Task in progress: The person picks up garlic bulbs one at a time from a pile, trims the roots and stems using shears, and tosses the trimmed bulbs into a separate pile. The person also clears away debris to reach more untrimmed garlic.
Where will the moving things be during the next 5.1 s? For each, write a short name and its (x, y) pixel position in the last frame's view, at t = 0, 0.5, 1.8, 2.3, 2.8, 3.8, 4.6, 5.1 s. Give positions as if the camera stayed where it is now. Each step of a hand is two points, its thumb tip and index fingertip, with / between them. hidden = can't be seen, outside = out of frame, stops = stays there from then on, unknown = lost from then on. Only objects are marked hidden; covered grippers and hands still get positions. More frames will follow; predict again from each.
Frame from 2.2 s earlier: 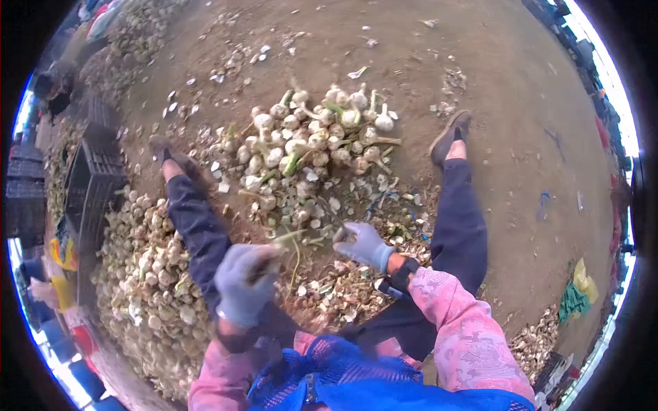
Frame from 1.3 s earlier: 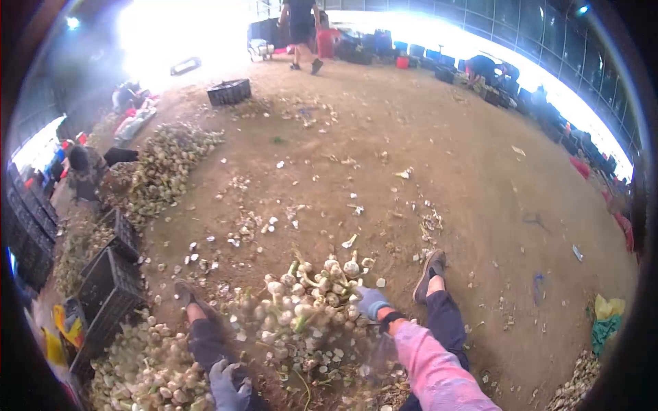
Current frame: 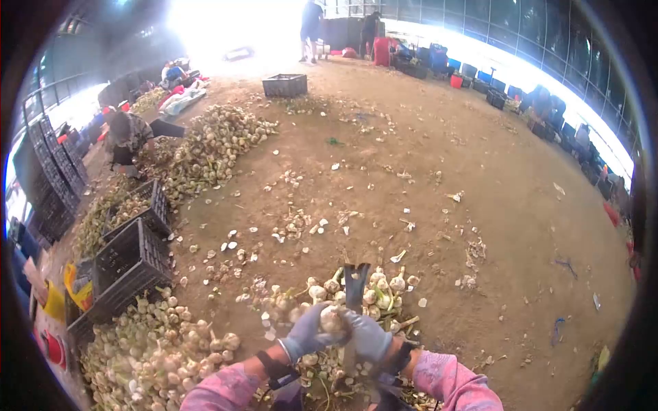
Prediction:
metal trimming blade with notched tip: (354, 293) (364, 306) (359, 329) (376, 331) (392, 318) (338, 351) (370, 325) (357, 342)
white garlic bulb with stem: (333, 320) (329, 316) (345, 343) (356, 352) hidden hidden hidden hidden
white garlic bulb with stem: hidden hidden hidden hidden hidden (336, 338) (325, 345) (340, 358)
left hand: (344, 336)/(335, 304) (344, 330)/(330, 307) (351, 358)/(352, 336) (358, 340)/(356, 336) (214, 330)/(208, 319) (336, 346)/(345, 340) (336, 359)/(336, 343) (345, 349)/(347, 345)
right hand: (343, 314)/(330, 314) (359, 320)/(362, 314) (379, 334)/(378, 333) (363, 343)/(362, 342) (401, 323)/(401, 315) (355, 352)/(352, 337) (362, 343)/(358, 342) (352, 348)/(350, 341)

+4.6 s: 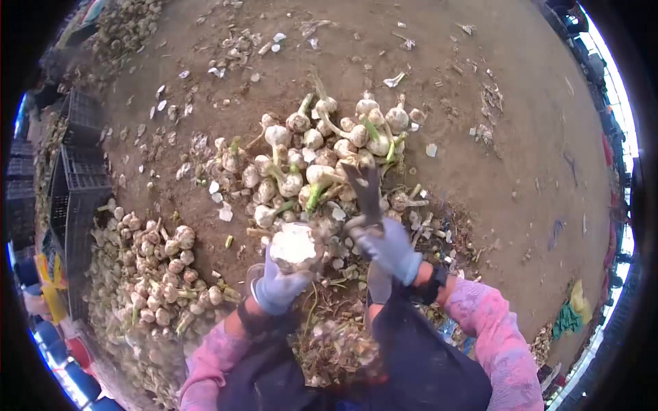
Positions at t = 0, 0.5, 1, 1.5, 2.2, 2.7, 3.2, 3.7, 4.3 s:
metal trimming blade with notched tip: (367, 197) (350, 240) (403, 199) (336, 251) (384, 200) (351, 227) (392, 139) (320, 332) (310, 261)
white garlic bulb with stem: (294, 249) (323, 271) hidden hidden hidden hidden hidden hidden hidden
white garlic bulb with stem: (398, 201) (398, 201) (399, 201) (304, 237) (297, 278) (320, 258) hidden hidden hidden
white garlic bulb with stem: hidden hidden hidden hidden hidden hidden hidden (290, 215) (302, 240)
left hand: (317, 275)/(313, 242) (330, 253)/(331, 241) (146, 254)/(130, 235) (330, 261)/(317, 229) (318, 283)/(314, 253) (321, 245)/(324, 232) (114, 274)/(107, 262) (294, 226)/(309, 220) (307, 258)/(324, 244)
right hand: (356, 232)/(349, 229) (341, 253)/(337, 238) (402, 213)/(404, 187) (341, 252)/(335, 232) (393, 211)/(394, 201) (343, 245)/(340, 235) (394, 146)/(390, 132) (328, 307)/(309, 298) (343, 234)/(337, 222)

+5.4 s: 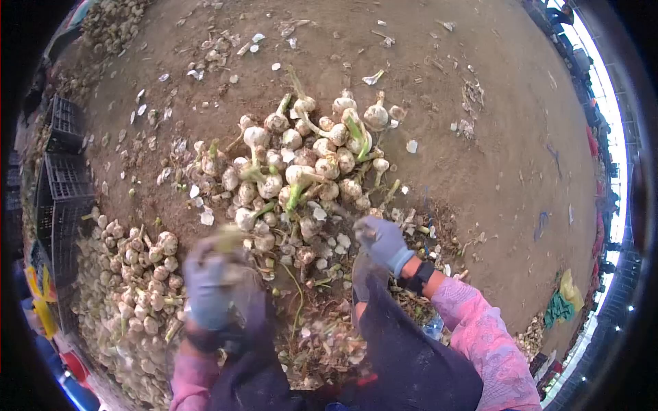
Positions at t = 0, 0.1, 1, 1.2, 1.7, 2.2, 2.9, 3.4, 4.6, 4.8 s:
metal trimming blade with notched tip: (347, 218) (350, 197) (294, 275) (294, 277) (333, 203) (327, 241) (343, 196) (277, 277) (319, 204) (339, 204)
white garlic bulb with stem: (230, 265) (135, 281) hidden hidden hidden hidden hidden hidden hidden hidden
white garlic bulb with stem: (351, 189) (351, 189) (290, 245) (290, 248) (314, 267) (260, 285) hidden hidden hidden hidden
white garlic bulb with stem: (298, 176) (298, 176) (298, 176) (298, 176) (298, 176) (298, 176) (284, 219) (282, 245) (301, 265) (302, 261)
left hand: (222, 251)/(227, 234) (134, 272)/(132, 253) (283, 257)/(305, 245) (278, 273)/(301, 250) (314, 284)/(313, 226) (255, 280)/(258, 267) (274, 237)/(286, 229) (286, 273)/(273, 226) (308, 277)/(295, 242) (288, 259)/(284, 231)
right hand: (357, 240)/(354, 231) (363, 212)/(359, 201) (327, 265)/(322, 248) (325, 264)/(320, 247) (322, 247)/(309, 249) (354, 243)/(352, 240) (315, 237)/(313, 233) (312, 258)/(308, 244) (303, 245)/(295, 248) (305, 246)/(299, 244)

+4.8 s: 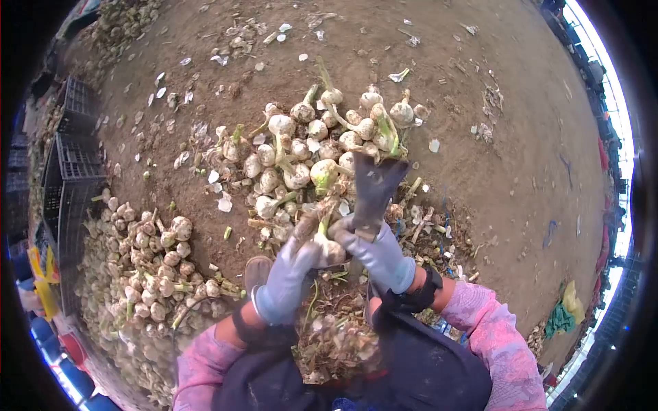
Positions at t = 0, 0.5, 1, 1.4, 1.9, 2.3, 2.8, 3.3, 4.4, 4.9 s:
metal trimming blade with notched tip: (373, 195) (354, 222) (302, 211) (289, 309) (301, 269) (306, 278) (335, 253) (309, 264) (298, 264) (294, 258)
white garlic bulb with stem: (327, 252) (217, 263) hidden hidden hidden hidden hidden hidden hidden hidden
large garlic bulb with green stem: (324, 173) (324, 173) (323, 173) (279, 226) (272, 246) (277, 258) (273, 251) (288, 238) (292, 236) (283, 231)
left hand: (320, 248)/(316, 219) (208, 249)/(214, 240) (226, 220)/(242, 213) (272, 218)/(304, 223) (297, 269)/(289, 216) (310, 284)/(299, 234) (295, 283)/(291, 222) (308, 266)/(294, 218) (319, 270)/(284, 228) (318, 262)/(283, 222)
right hand: (337, 235)/(330, 234) (355, 228)/(357, 228) (329, 208)/(317, 198) (307, 281)/(293, 274) (328, 249)/(322, 227) (323, 252)/(320, 229) (345, 236)/(343, 219) (335, 250)/(330, 226) (323, 249)/(324, 234) (323, 240)/(320, 225)

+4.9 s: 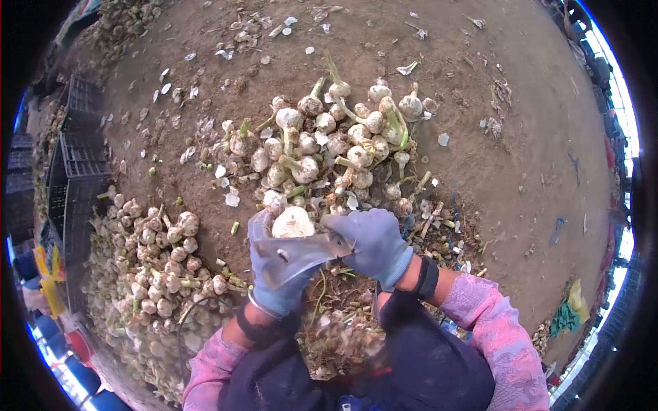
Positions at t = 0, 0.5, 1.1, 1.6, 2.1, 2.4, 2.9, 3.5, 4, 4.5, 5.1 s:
metal trimming blade with notched tip: (303, 254) (388, 177) (343, 191) (315, 328) (315, 268) (313, 270) (337, 254) (365, 217) (349, 199) (363, 167) (347, 170)
large garlic bulb with green stem: (293, 227) (327, 241) (108, 295) hidden hidden hidden hidden hidden hidden hidden hidden
white garlic bulb with stem: (359, 156) (359, 156) (359, 156) (314, 230) (307, 240) (305, 243) (305, 252) (322, 251) (156, 265) hidden hidden
white garlic bulb with stem: hidden hidden hidden (351, 167) (351, 167) (351, 167) (351, 167) (351, 167) (351, 167) (341, 176) (326, 188)
left hand: (328, 257)/(292, 217) (332, 257)/(306, 210) (105, 311)/(105, 276) (298, 226)/(312, 223) (326, 263)/(308, 216) (323, 254)/(316, 227) (326, 268)/(314, 243) (320, 240)/(318, 224) (147, 253)/(157, 249) (305, 220)/(306, 207) (323, 208)/(325, 198)
right hand: (333, 235)/(330, 219) (346, 221)/(334, 214) (364, 198)/(359, 189) (322, 289)/(310, 287) (343, 246)/(338, 221) (340, 249)/(333, 224) (355, 223)/(349, 211) (335, 240)/(328, 228) (374, 190)/(371, 186) (363, 182)/(356, 174) (340, 206)/(338, 197)

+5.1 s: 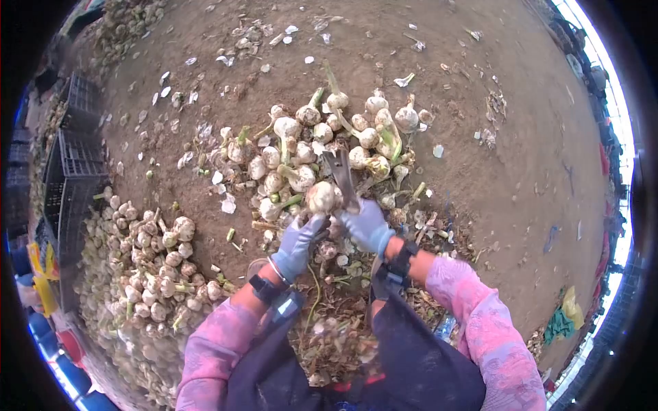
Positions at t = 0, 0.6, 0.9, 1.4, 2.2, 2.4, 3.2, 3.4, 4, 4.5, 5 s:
metal trimming blade with notched tip: (343, 180) (304, 253) (325, 197) (301, 261) (354, 228) (364, 198) (345, 235) (311, 269) (363, 206) (350, 191) (354, 221)
white garlic bulb with stem: (323, 197) (303, 223) (290, 245) (290, 233) (311, 272) (129, 293) hidden hidden hidden hidden hidden
dirt-stained garlic bulb with stem: (368, 138) (368, 138) (368, 138) (368, 138) (368, 138) (368, 138) (296, 232) (306, 239) (285, 254) (296, 276) (325, 259)
left hand: (320, 217)/(321, 207) (308, 252)/(314, 224) (314, 266)/(305, 231) (281, 248)/(309, 229) (314, 253)/(315, 240) (118, 295)/(121, 260) (310, 252)/(301, 212) (317, 264)/(314, 222) (308, 274)/(293, 232) (318, 304)/(306, 253) (317, 247)/(322, 236)
right hand: (336, 216)/(334, 206) (334, 239)/(332, 218) (360, 205)/(355, 196) (332, 241)/(328, 226) (355, 234)/(353, 230) (384, 203)/(382, 197) (339, 244)/(336, 227) (343, 248)/(337, 229) (377, 209)/(378, 202) (372, 197)/(375, 194) (333, 247)/(328, 235)

